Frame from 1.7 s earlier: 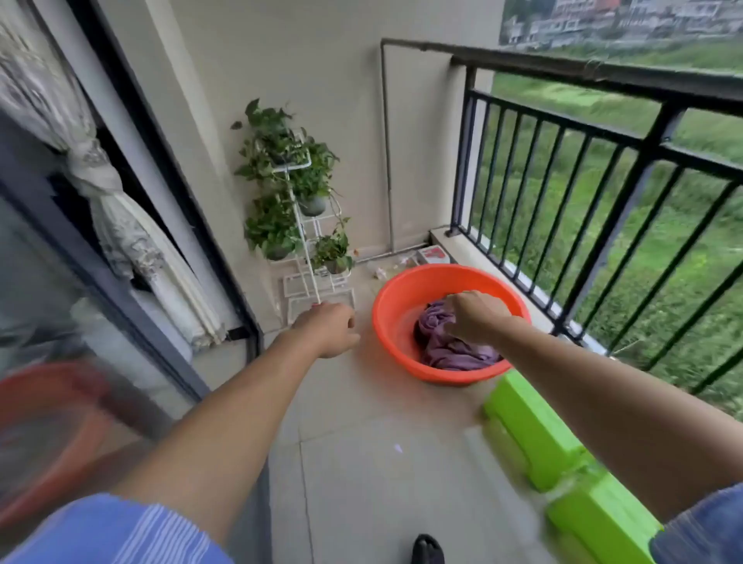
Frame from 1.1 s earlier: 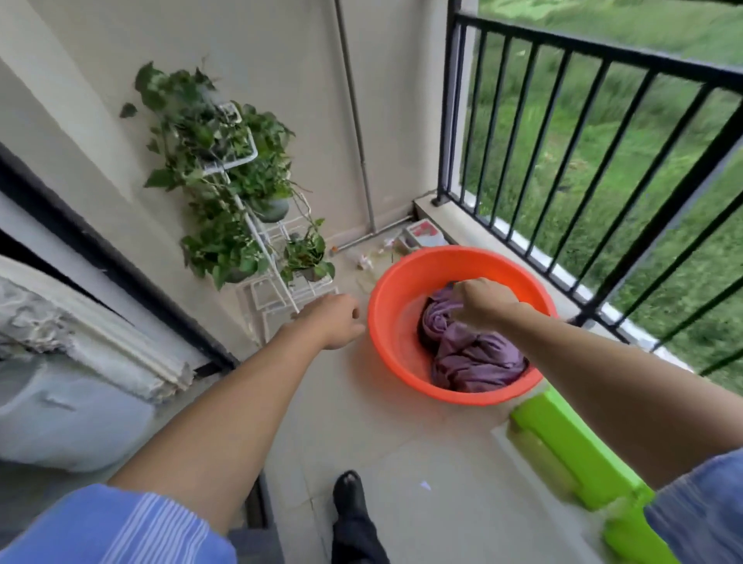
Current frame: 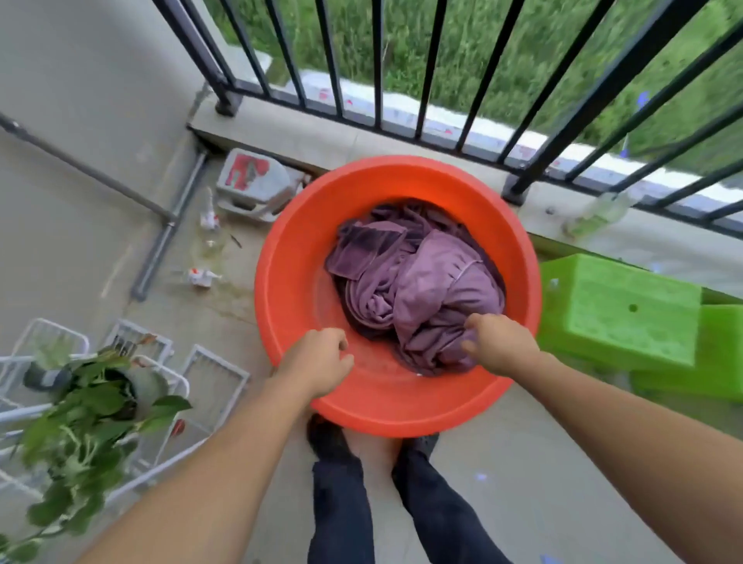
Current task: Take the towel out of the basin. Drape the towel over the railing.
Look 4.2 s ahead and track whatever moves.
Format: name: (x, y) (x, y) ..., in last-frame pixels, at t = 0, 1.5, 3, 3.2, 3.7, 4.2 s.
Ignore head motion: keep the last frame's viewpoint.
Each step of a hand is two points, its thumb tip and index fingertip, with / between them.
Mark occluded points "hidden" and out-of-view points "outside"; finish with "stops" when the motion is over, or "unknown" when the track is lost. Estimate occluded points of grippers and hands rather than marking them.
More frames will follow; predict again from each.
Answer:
purple towel: (416, 286) (426, 323) (315, 369) (274, 379) hidden outside
left hand: (351, 351)/(347, 345) (447, 305)/(447, 306) unknown
right hand: (466, 342)/(470, 330) (434, 384)/(421, 396) outside/(307, 506) (536, 392)/(591, 216) unknown

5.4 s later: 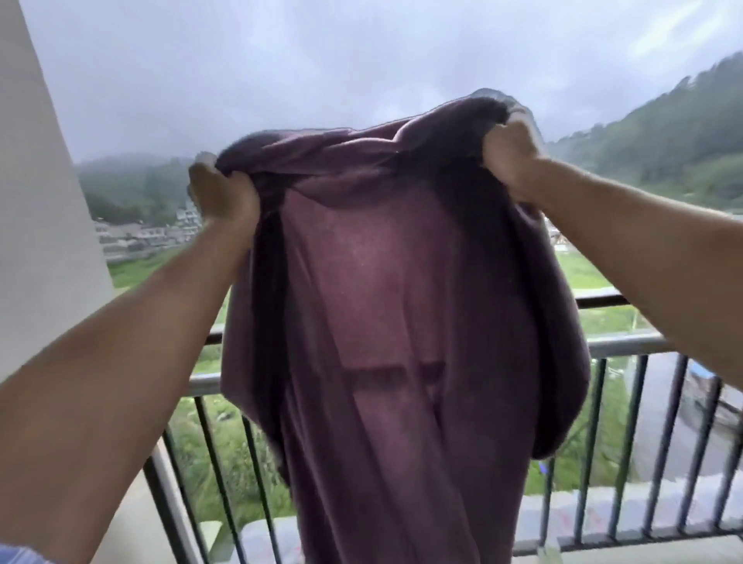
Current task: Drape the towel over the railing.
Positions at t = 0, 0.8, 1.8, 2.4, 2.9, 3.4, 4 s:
purple towel: (401, 337) (434, 437) (458, 481) (457, 444) (469, 472) (467, 476) (449, 437)
left hand: (228, 184)/(225, 174) (431, 372)/(385, 365) (424, 365)/(412, 361) (404, 326)/(401, 326) (511, 370)/(468, 363) (499, 360)/(464, 361) (399, 315)/(395, 314)
right hand: (487, 137)/(466, 123) (440, 340)/(449, 338) (598, 284)/(589, 295) (531, 315)/(539, 305) (647, 290)/(648, 291) (638, 408)/(631, 407) (502, 300)/(505, 294)

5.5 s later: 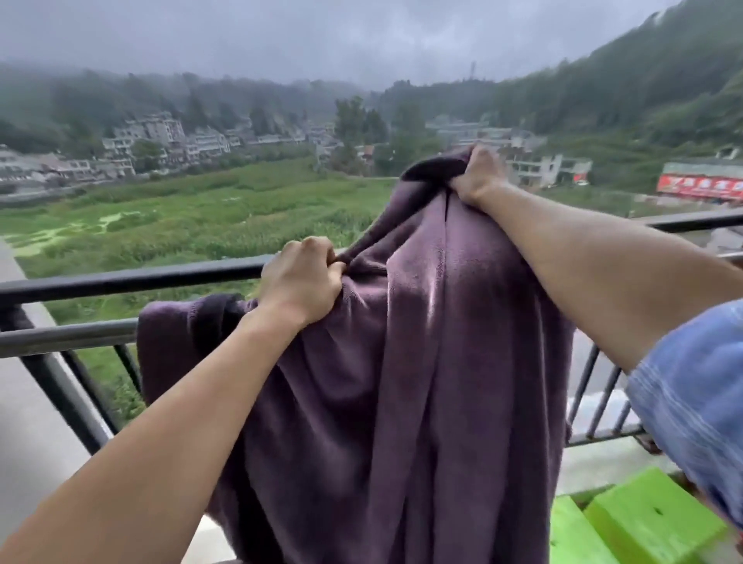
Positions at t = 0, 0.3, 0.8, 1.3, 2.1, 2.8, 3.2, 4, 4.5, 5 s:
purple towel: (389, 390) (382, 425) (370, 457) (395, 433) (394, 417) (374, 471) (369, 426) (378, 433) (360, 434) (343, 455)
left hand: (341, 259)/(331, 265) (363, 262)/(349, 270) (391, 324)/(367, 303) (379, 310)/(373, 298) (297, 251)/(282, 262) (174, 373)/(163, 395) (165, 168)/(155, 180) (119, 345)/(140, 337) (350, 338)/(333, 308) (316, 308)/(315, 311)
right hand: (444, 182)/(458, 174) (445, 230)/(452, 223) (494, 428)/(497, 427) (570, 134)/(582, 144) (406, 278)/(422, 288) (403, 291)/(422, 300) (401, 280)/(421, 292) (404, 291)/(424, 298) (413, 251)/(433, 267) (450, 309)/(440, 282)

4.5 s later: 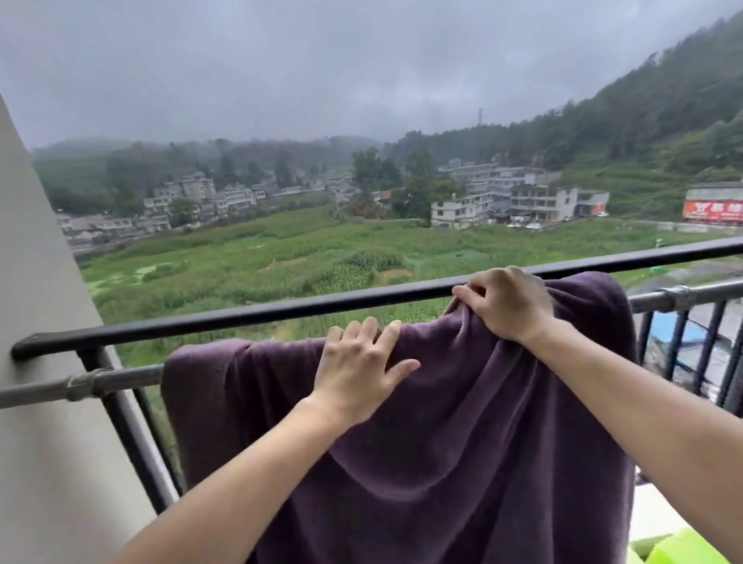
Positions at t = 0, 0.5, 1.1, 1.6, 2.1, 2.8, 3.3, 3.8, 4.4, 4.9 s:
purple towel: (424, 442) (411, 459) (404, 375) (373, 441) (389, 470) (464, 453) (465, 470) (480, 456) (448, 456) (497, 440)
left hand: (413, 358)/(393, 335) (384, 334)/(381, 337) (339, 242)/(335, 243) (407, 319)/(386, 332) (410, 354)/(403, 318) (470, 307)/(457, 289) (503, 318)/(500, 311) (444, 297)/(443, 307) (497, 337)/(478, 307) (547, 325)/(511, 314)
right hand: (457, 286)/(473, 299) (493, 332)/(482, 311) (431, 230)/(425, 230) (517, 275)/(522, 280) (555, 343)/(551, 354) (546, 289)/(557, 296) (592, 395)/(591, 400) (670, 252)/(652, 266) (534, 298)/(543, 298) (644, 361)/(652, 358)

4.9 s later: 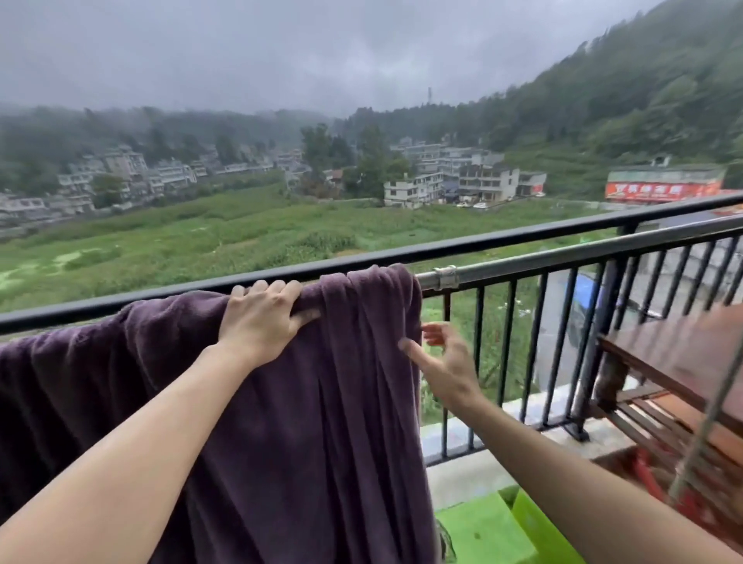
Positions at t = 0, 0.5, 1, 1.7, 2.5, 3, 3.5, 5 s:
purple towel: (255, 424) (276, 450) (325, 389) (341, 388) (403, 370) (433, 378) (415, 373) (503, 371)
left hand: (318, 309)/(295, 299) (315, 311)/(297, 297) (335, 277)/(318, 275) (370, 264)/(364, 261) (422, 261)/(409, 273) (475, 258)/(454, 269) (476, 255)/(454, 271) (515, 262)/(518, 262)
right hand: (405, 338)/(420, 334) (418, 322)/(383, 353) (440, 121)/(444, 131) (424, 249)/(430, 255) (551, 164)/(547, 158) (516, 244)/(506, 243) (537, 291)/(542, 292) (570, 289)/(561, 291)

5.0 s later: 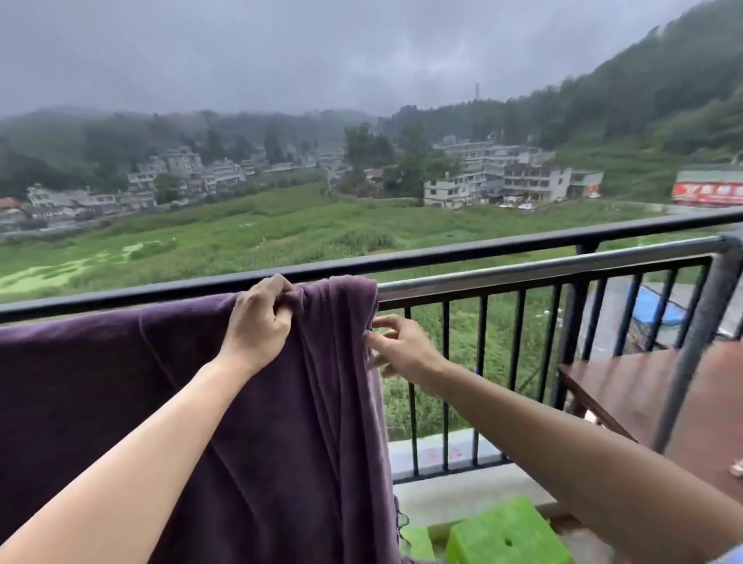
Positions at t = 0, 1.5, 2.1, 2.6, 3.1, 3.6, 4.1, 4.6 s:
purple towel: (221, 430) (294, 392) (267, 397) (292, 399) (230, 431) (68, 480) (17, 457) outside
left hand: (289, 300)/(290, 301) (316, 269)/(305, 295) (284, 297)/(272, 289) (227, 278)/(225, 291) (187, 301)/(183, 309) outside outside outside
right hand: (358, 334)/(364, 333) (445, 291)/(475, 286) (418, 131)/(414, 128) (437, 230)/(436, 222) (274, 294)/(281, 288) (31, 348)/(65, 319) outside outside

